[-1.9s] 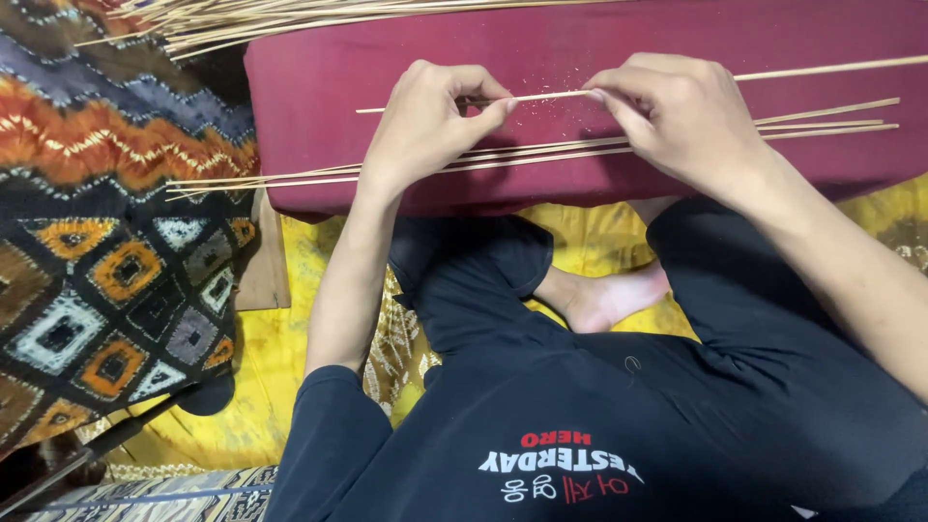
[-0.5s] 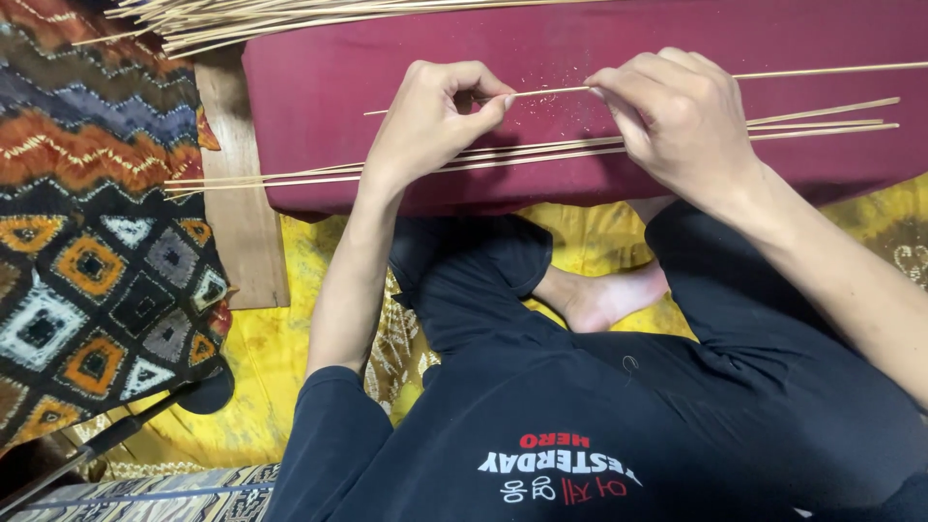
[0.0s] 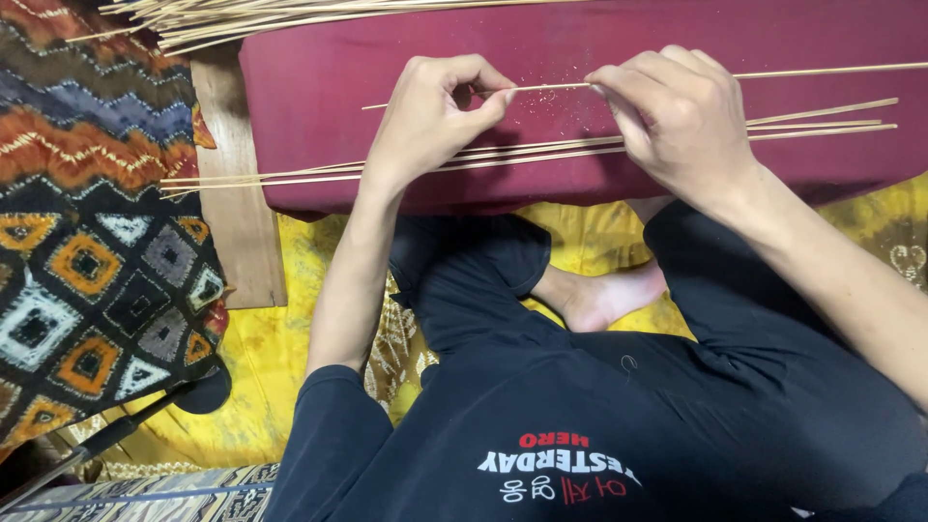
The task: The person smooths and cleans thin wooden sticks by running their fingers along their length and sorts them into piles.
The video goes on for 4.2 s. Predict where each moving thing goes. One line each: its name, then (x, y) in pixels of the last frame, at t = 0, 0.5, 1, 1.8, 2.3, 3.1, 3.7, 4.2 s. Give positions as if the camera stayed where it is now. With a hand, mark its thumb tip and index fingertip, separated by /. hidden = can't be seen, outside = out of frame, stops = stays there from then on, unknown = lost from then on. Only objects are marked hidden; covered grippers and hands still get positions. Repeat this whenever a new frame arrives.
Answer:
thin wooden stick: (742, 75) (739, 79) (742, 75) (742, 70) (736, 73) (649, 73) (626, 100) (634, 94)
left hand: (505, 101)/(507, 95) (516, 104)/(499, 104) (511, 102)/(513, 97) (535, 97)/(525, 89) (529, 93)/(509, 93) (500, 86)/(511, 75) (509, 112)/(509, 109) (509, 107)/(517, 104)
right hand: (603, 84)/(597, 77) (602, 88)/(594, 81) (607, 85)/(599, 78) (608, 81)/(599, 74) (600, 83)/(592, 75) (629, 73)/(622, 68) (616, 99)/(611, 94) (623, 91)/(618, 88)

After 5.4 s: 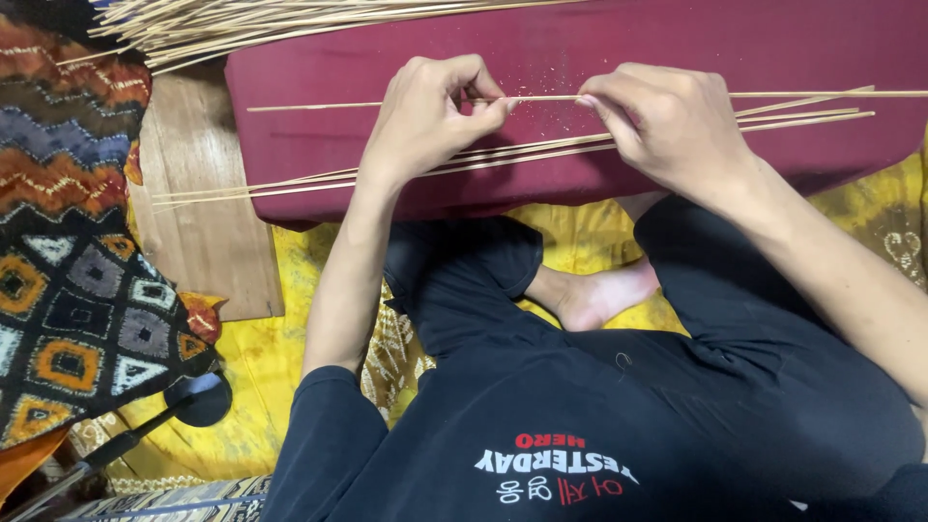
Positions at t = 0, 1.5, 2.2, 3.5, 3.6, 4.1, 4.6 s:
thin wooden stick: (616, 97) (532, 74) (650, 121) (738, 131) (744, 132) (744, 112) (746, 93)
left hand: (501, 110)/(489, 106) (482, 80)/(471, 71) (543, 122)/(542, 113) (460, 90)/(452, 83) (479, 109)/(477, 104) (481, 111)/(493, 111) (505, 105)/(516, 104)
right hand: (596, 95)/(591, 91) (637, 81)/(633, 71) (591, 124)/(580, 116) (601, 111)/(589, 101) (588, 115)/(577, 108) (563, 116)/(552, 113) (566, 107)/(558, 106)

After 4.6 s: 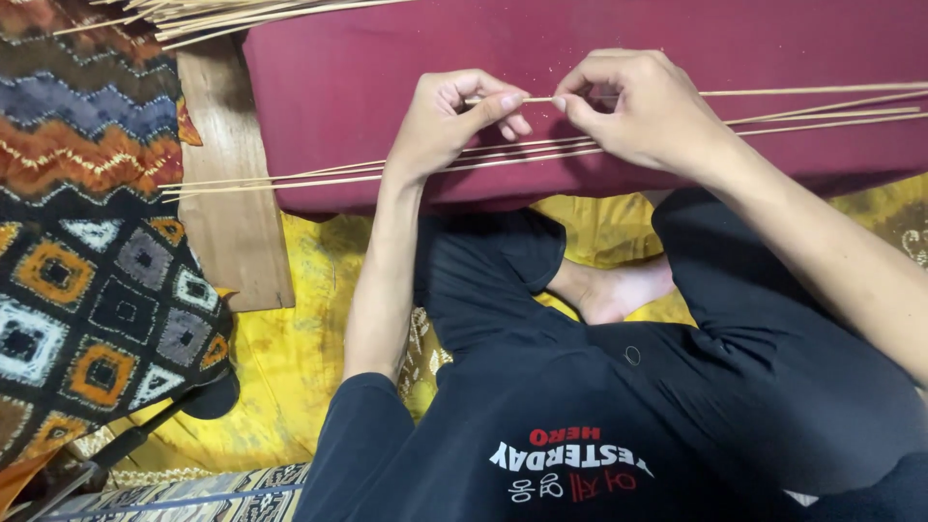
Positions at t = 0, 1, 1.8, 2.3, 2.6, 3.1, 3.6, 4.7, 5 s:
thin wooden stick: (761, 91) (772, 79) (773, 81) (762, 51) (763, 55) (775, 86) (817, 77) (838, 79) (822, 80)
left hand: (512, 102)/(523, 100) (509, 102)/(534, 92) (512, 89)/(528, 90) (495, 81)/(509, 82) (485, 77)/(500, 81) (506, 106)/(521, 93) (513, 109)/(538, 106) (508, 100)/(510, 99) (499, 102)/(517, 89)
right hand: (574, 104)/(566, 103) (566, 97)/(557, 97) (550, 86)/(546, 89) (578, 73)/(561, 65) (594, 74)/(584, 64) (573, 104)/(562, 95) (568, 105)/(553, 98) (584, 95)/(569, 92) (585, 94)/(572, 93)

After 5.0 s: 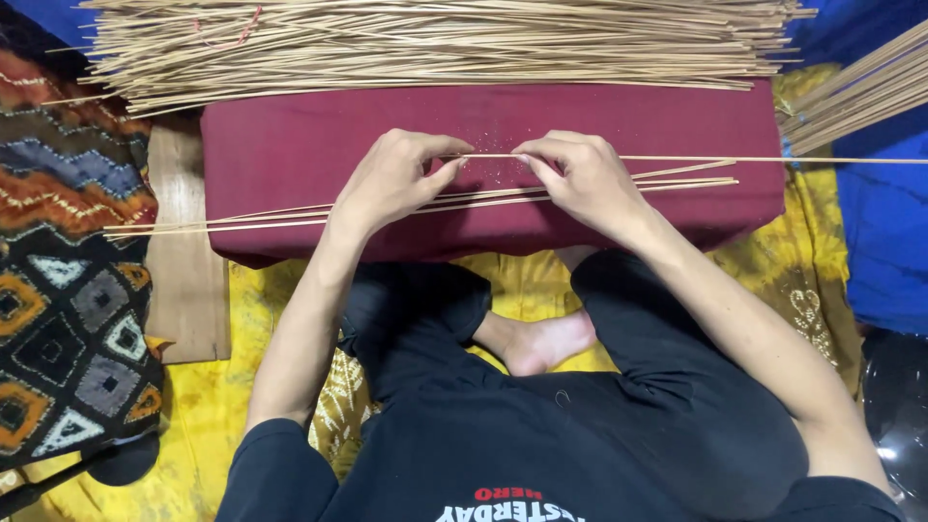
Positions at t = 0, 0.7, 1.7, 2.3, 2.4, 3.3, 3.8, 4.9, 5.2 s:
thin wooden stick: (703, 158) (675, 161) (674, 162) (695, 157) (694, 159) (705, 177) (675, 188) (614, 163) (573, 150)
left hand: (454, 164)/(469, 154) (457, 163)/(460, 161) (475, 164)/(488, 161) (456, 174)/(472, 172) (448, 183)/(472, 181) (416, 181)/(458, 168) (407, 158)/(415, 157) (427, 143)/(445, 144) (405, 131)/(429, 132)
right hand: (526, 160)/(515, 159) (528, 163)/(519, 154) (529, 163)/(521, 158) (528, 167)/(518, 165) (529, 169)/(520, 167) (531, 171)/(521, 171) (532, 172)/(519, 171) (539, 158)/(532, 158) (548, 150)/(539, 150)

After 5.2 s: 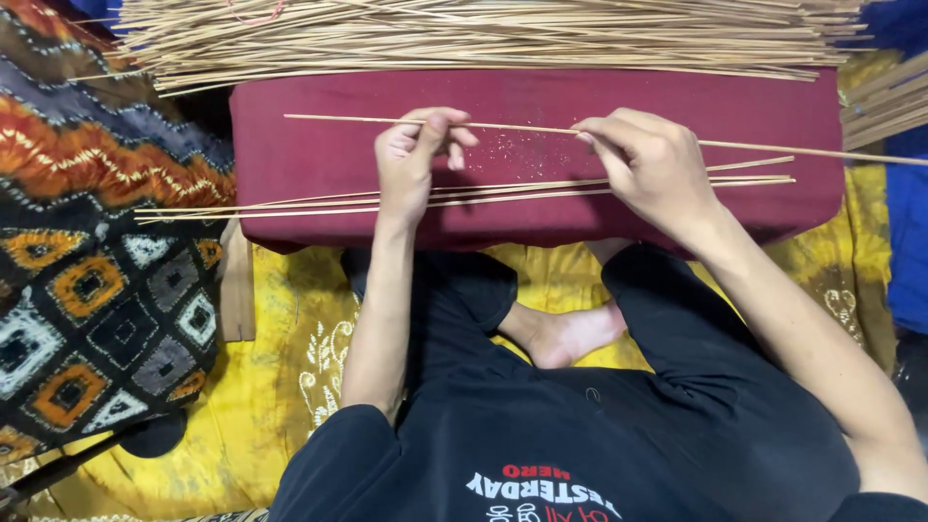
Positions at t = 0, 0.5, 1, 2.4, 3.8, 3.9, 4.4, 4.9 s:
thin wooden stick: (616, 135) (625, 131) (624, 129) (635, 129) (627, 137) stops
left hand: (439, 112)/(462, 113) (480, 147)/(503, 138) (442, 127)/(454, 114) (456, 137)/(454, 130) (467, 145)/(478, 134) (478, 150)/(474, 146) (491, 153)/(460, 155) (477, 151)/(473, 152)

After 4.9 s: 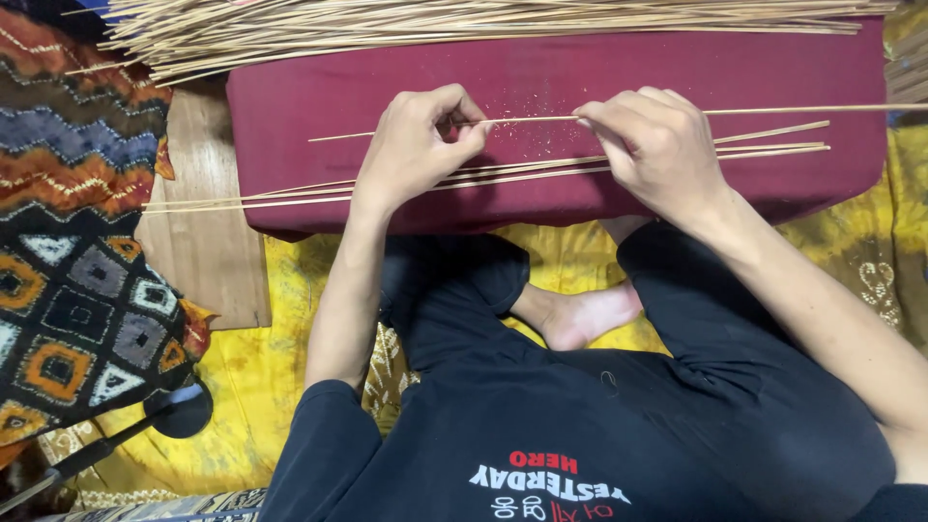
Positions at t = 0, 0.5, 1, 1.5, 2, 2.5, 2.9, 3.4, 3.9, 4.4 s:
thin wooden stick: (638, 115) (633, 117) (632, 118) (612, 115) (596, 118) (592, 120) (596, 118) (600, 122) (585, 125) (581, 106)
left hand: (480, 131)/(476, 132) (504, 132)/(455, 134) (505, 132)/(498, 118) (499, 134)/(504, 124) (489, 134)/(483, 132) (497, 134)/(473, 135) (480, 138)/(485, 127) (492, 138)/(499, 126) (518, 139)/(533, 124) (512, 124)/(522, 106)
right hand: (593, 121)/(585, 115) (585, 125)/(575, 118) (583, 124)/(575, 117) (585, 122)/(573, 114) (589, 121)/(576, 116) (585, 125)/(571, 116) (589, 124)/(576, 115) (582, 127)/(566, 117) (577, 130)/(561, 119) (598, 110)/(590, 102)

